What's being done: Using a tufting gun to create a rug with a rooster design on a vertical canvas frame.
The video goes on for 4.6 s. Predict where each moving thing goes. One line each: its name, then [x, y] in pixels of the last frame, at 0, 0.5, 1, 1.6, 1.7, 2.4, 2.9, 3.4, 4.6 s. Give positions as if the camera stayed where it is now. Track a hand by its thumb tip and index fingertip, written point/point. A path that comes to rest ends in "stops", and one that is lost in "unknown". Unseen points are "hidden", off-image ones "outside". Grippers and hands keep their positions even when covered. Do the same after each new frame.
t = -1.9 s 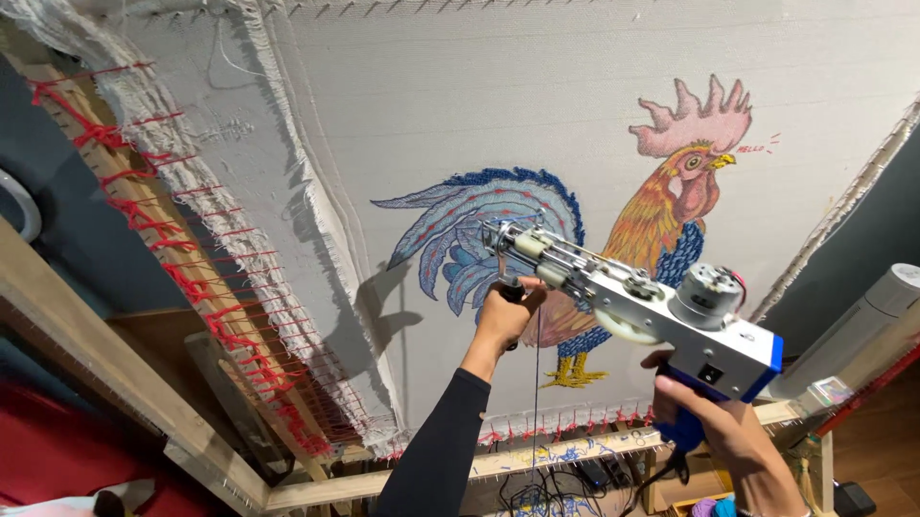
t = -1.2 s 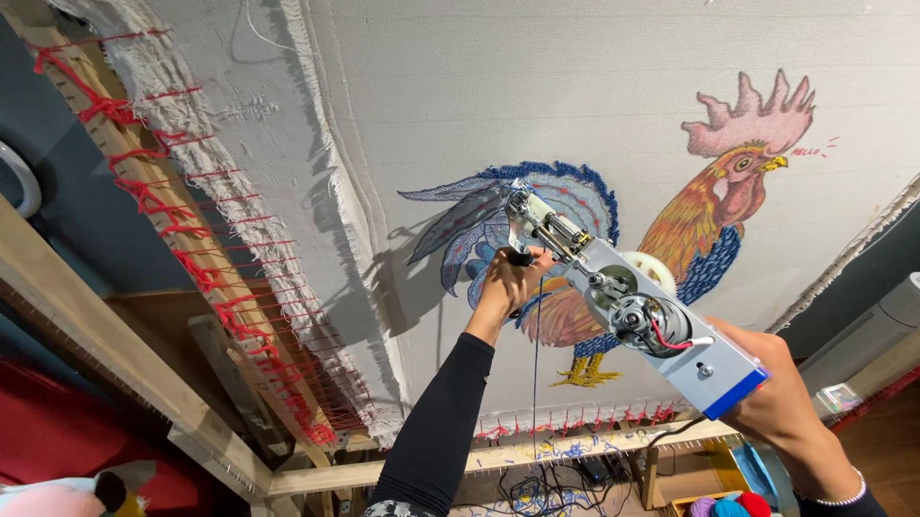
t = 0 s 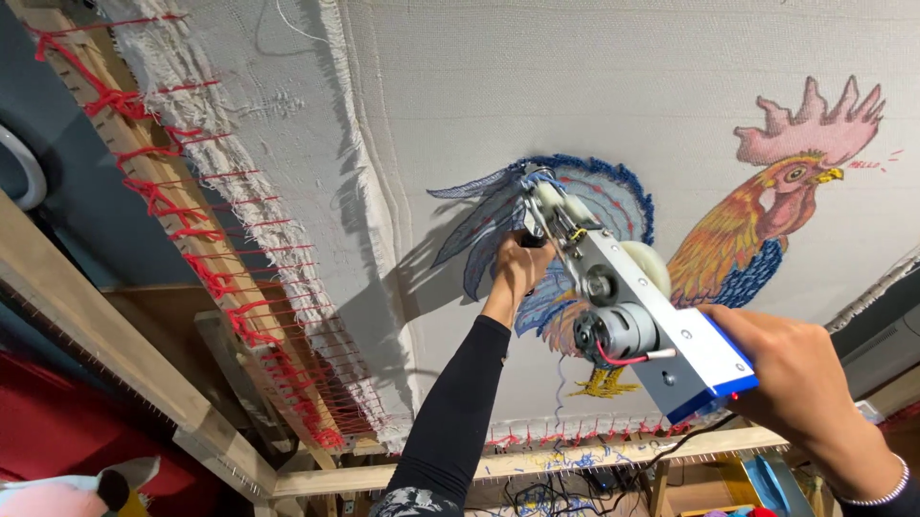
left hand: [538, 244]/[541, 247] [530, 246]/[539, 243] [533, 242]/[529, 243] [537, 237]/[535, 243] [535, 237]/[532, 241] [527, 235]/[526, 235] [546, 232]/[541, 241] [542, 234]/[534, 234] [526, 238]/[527, 243]
right hand: [713, 373]/[700, 308] [696, 371]/[691, 305] [693, 376]/[691, 314] [719, 346]/[694, 286] [727, 338]/[699, 286] [732, 339]/[691, 268] [734, 339]/[709, 269] [732, 324]/[708, 261] [707, 339]/[679, 275]

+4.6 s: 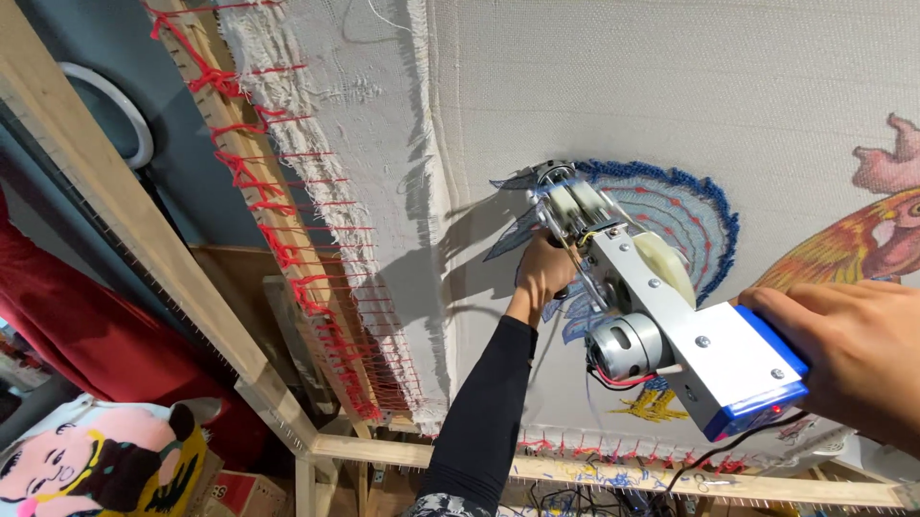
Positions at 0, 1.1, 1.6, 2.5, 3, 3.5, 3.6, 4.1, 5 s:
silver and blue tufting gun: [658, 307] [637, 308] [633, 301] [707, 373] [541, 337] [502, 359] [503, 357] [557, 325] [793, 360]
left hand: [574, 240]/[575, 246] [557, 242]/[555, 241] [542, 244]/[542, 250] [583, 320]/[580, 323] [457, 344]/[456, 342] [416, 362]/[408, 349] [420, 364]/[415, 357] [468, 347]/[477, 345] [632, 366]/[633, 354]
right hand: [761, 372]/[738, 298] [744, 374]/[721, 290] [731, 376]/[709, 297] [831, 472]/[802, 401] [657, 237]/[628, 243] [589, 215]/[593, 222] [585, 239]/[591, 247] [687, 401]/[651, 343] [816, 443]/[786, 412]

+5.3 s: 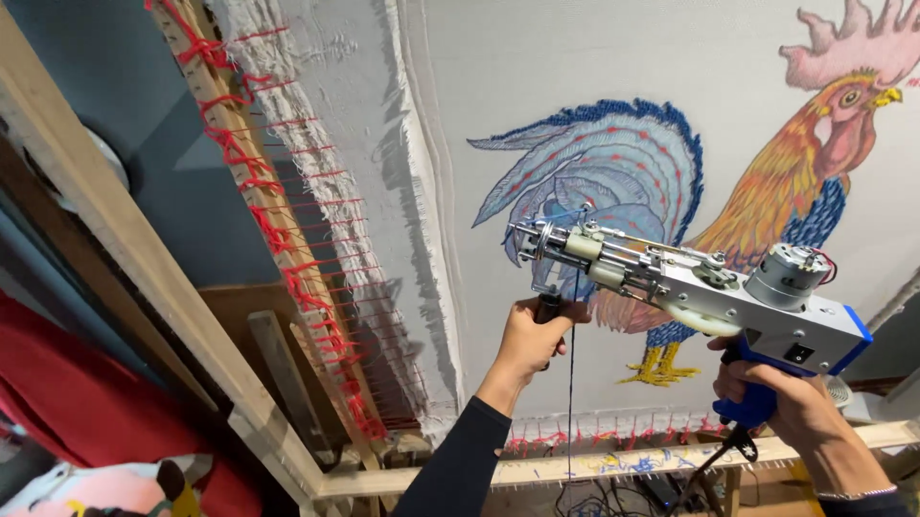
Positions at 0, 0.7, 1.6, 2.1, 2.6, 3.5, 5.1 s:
silver and blue tufting gun: [710, 294] [710, 328] [705, 273] [688, 258] [649, 254] [643, 256] [720, 275]
left hand: [578, 307]/[582, 311] [579, 326]/[573, 328] [609, 262]/[599, 268] [605, 251]/[600, 257] [593, 232]/[594, 232] [592, 224]/[590, 225] [610, 254]/[598, 270]
right hand: [740, 369]/[717, 349] [732, 412]/[707, 391] [715, 352]/[722, 324] [705, 344]/[721, 320] [671, 338]/[687, 327] [691, 329]/[689, 279] unknown

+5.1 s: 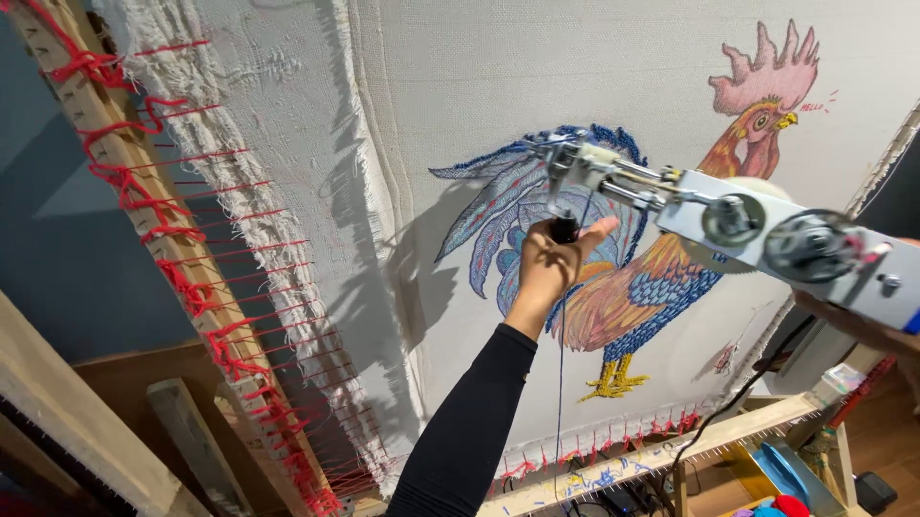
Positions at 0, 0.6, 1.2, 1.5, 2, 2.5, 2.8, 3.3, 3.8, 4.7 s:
silver and blue tufting gun: [733, 227] [661, 273] [486, 347] [477, 347] [484, 342] [581, 365] [636, 381] [699, 394] [708, 388] [643, 247]
left hand: [607, 222]/[591, 245] [538, 283]/[536, 299] [395, 368]/[397, 382] [387, 373]/[392, 386] [397, 369]/[401, 382] [484, 389]/[482, 401] [526, 400]/[513, 388] [566, 384]/[561, 370] [577, 380]/[571, 384] [536, 232]/[539, 242]

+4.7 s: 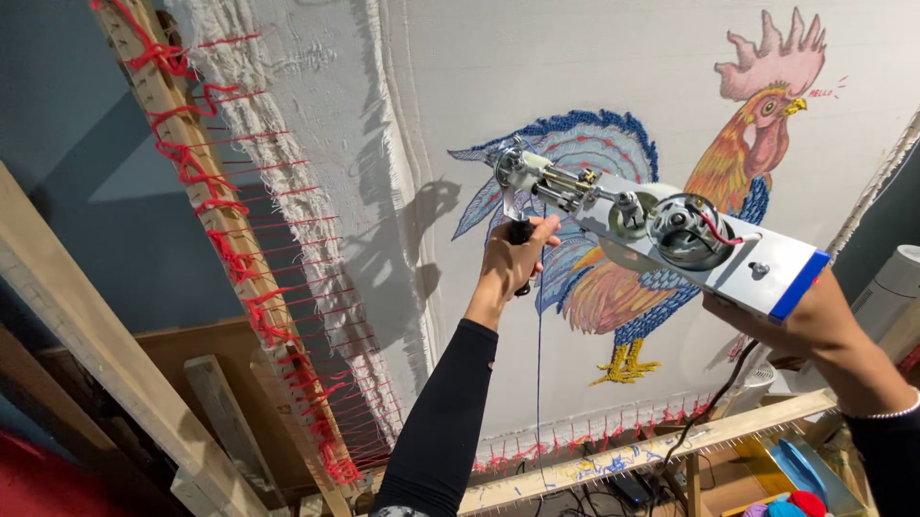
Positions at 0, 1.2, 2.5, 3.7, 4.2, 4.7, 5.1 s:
silver and blue tufting gun: [654, 233] [674, 230] [690, 224] [656, 210] [652, 194] [672, 187] [671, 197]
left hand: [554, 219]/[556, 230] [572, 214]/[577, 226] [583, 209]/[588, 222] [570, 195]/[570, 212] [569, 188]/[571, 196] [577, 183]/[582, 192] [577, 184]/[583, 194]
right hand: [709, 302]/[712, 268] [740, 303]/[738, 283] [742, 297]/[748, 275] [723, 279]/[718, 227] [748, 251]/[728, 187] [788, 188]/[756, 149] [788, 206]/[744, 163]

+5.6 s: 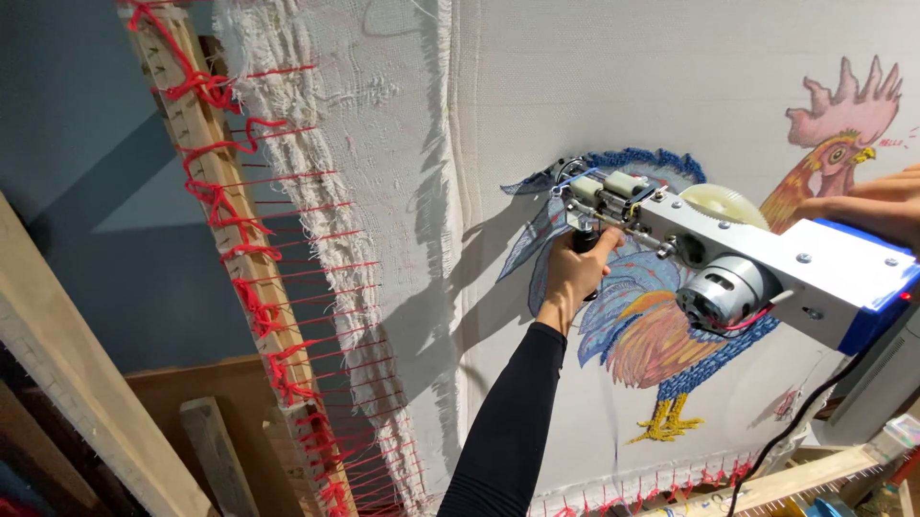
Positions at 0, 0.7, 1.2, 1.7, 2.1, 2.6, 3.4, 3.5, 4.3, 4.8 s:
silver and blue tufting gun: [726, 247] [710, 250] [694, 251] [693, 252] [681, 269] [674, 264] [660, 281] [655, 282] [659, 274] [653, 271]
left hand: [616, 229]/[619, 240] [603, 230]/[609, 242] [598, 234]/[604, 246] [590, 238]/[586, 246] [584, 240]/[589, 253] [578, 243]/[576, 257] [568, 253]/[566, 261] [565, 252]/[561, 262] [557, 254]/[553, 256] [549, 254]/[548, 256]
right hand: [846, 242]/[807, 210] [837, 260]/[792, 218] [813, 249]/[781, 216] [823, 285]/[767, 224] [796, 298]/[750, 235] [782, 314]/[745, 243] [773, 317]/[736, 262] [767, 332]/[729, 265] [743, 358]/[726, 296] [728, 351]/[716, 303]

